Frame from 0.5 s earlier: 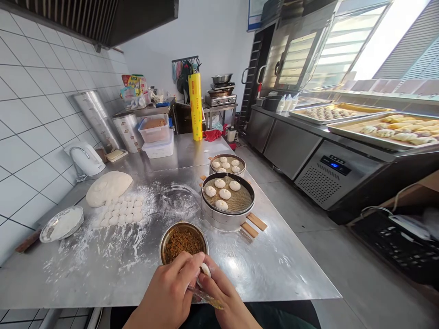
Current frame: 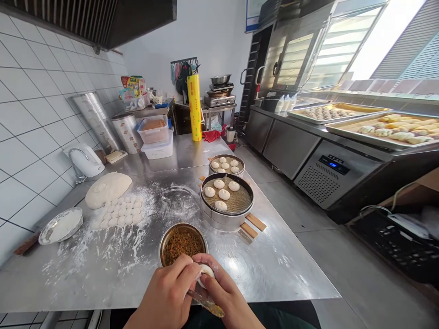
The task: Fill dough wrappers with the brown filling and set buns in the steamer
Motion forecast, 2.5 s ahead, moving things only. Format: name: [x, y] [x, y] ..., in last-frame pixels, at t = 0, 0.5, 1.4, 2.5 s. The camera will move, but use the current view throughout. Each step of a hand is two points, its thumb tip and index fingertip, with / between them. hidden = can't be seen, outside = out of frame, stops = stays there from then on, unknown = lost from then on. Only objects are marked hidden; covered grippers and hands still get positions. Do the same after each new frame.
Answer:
white filled dough bun: [205, 272] [207, 275] [209, 279] [220, 279]
flat filling spatula: [209, 304] [211, 308] [212, 315] [215, 316]
left hand: [184, 282]/[202, 276] [189, 285]/[203, 283] [190, 285]/[206, 285] [200, 286]/[218, 285]
right hand: [202, 269]/[193, 267] [210, 257]/[198, 266] [211, 249]/[200, 280] [216, 249]/[206, 278]

